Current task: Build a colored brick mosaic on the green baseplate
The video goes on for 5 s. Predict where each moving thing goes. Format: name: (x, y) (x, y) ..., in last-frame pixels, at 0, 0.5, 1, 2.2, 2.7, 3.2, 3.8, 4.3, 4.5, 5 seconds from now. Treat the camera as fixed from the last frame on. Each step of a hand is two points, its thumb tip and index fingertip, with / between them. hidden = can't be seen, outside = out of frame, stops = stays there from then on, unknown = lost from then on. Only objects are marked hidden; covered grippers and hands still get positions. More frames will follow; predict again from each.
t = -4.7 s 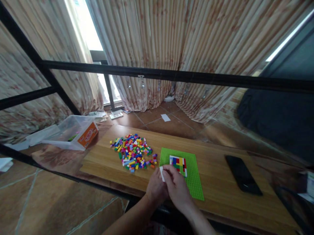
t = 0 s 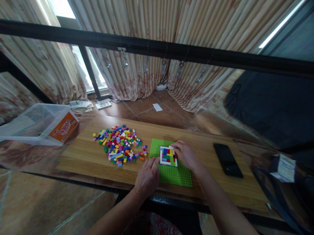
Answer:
long light blue brick: (113, 157) (113, 157) (113, 157) (113, 157) (113, 157) (113, 157) (113, 157) (113, 157) (113, 157) (126, 152)
right hand: (174, 148)/(170, 149) (171, 148)/(167, 149) (170, 150)/(167, 149) (123, 161)/(119, 163) (126, 157)/(124, 161) (113, 155)/(112, 158) (126, 152)/(124, 155) (133, 151)/(132, 147) (135, 153)/(133, 149) (120, 157)/(117, 159)

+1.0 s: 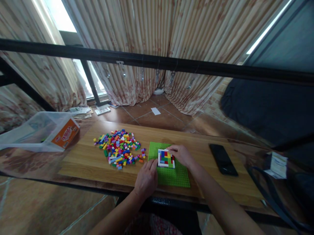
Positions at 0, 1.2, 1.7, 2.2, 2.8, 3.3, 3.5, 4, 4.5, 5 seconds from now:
long light blue brick: (113, 161) (113, 161) (113, 161) (113, 161) (113, 161) (113, 161) (113, 161) (125, 156) (138, 150) (175, 157)
right hand: (168, 152)/(165, 151) (122, 164)/(119, 166) (126, 161)/(124, 164) (113, 159)/(112, 162) (126, 155)/(123, 158) (133, 153)/(131, 151) (134, 156)/(132, 152) (120, 160)/(117, 162) (140, 153)/(137, 149) (174, 154)/(173, 153)

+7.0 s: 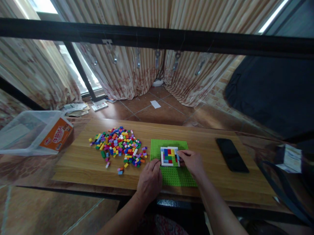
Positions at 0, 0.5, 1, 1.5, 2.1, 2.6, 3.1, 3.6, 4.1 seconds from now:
left hand: (158, 170)/(163, 163) (159, 171)/(162, 159) (161, 173)/(166, 162) (161, 173)/(164, 158) (159, 175)/(163, 160) (158, 176)/(161, 163) (125, 154)/(125, 155) (133, 151)/(134, 149) (161, 147)/(166, 146)
right hand: (177, 152)/(176, 152) (184, 144)/(180, 145) (176, 147)/(173, 147) (191, 149)/(186, 149) (190, 173)/(186, 168) stops

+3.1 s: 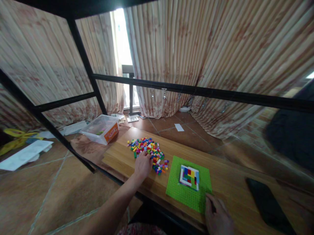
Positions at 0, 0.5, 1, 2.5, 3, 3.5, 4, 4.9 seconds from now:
left hand: (151, 159)/(151, 160) (158, 158)/(159, 157) (183, 163)/(187, 165) (182, 163)/(180, 169) (183, 165)/(181, 170) (182, 165)/(182, 169) (177, 161)/(179, 168) (147, 174)/(150, 169)

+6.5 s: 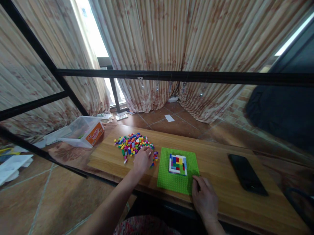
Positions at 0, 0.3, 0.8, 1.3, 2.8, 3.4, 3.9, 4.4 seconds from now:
left hand: (153, 154)/(153, 155) (155, 152)/(155, 156) (171, 151)/(171, 154) (174, 154)/(174, 158) unknown

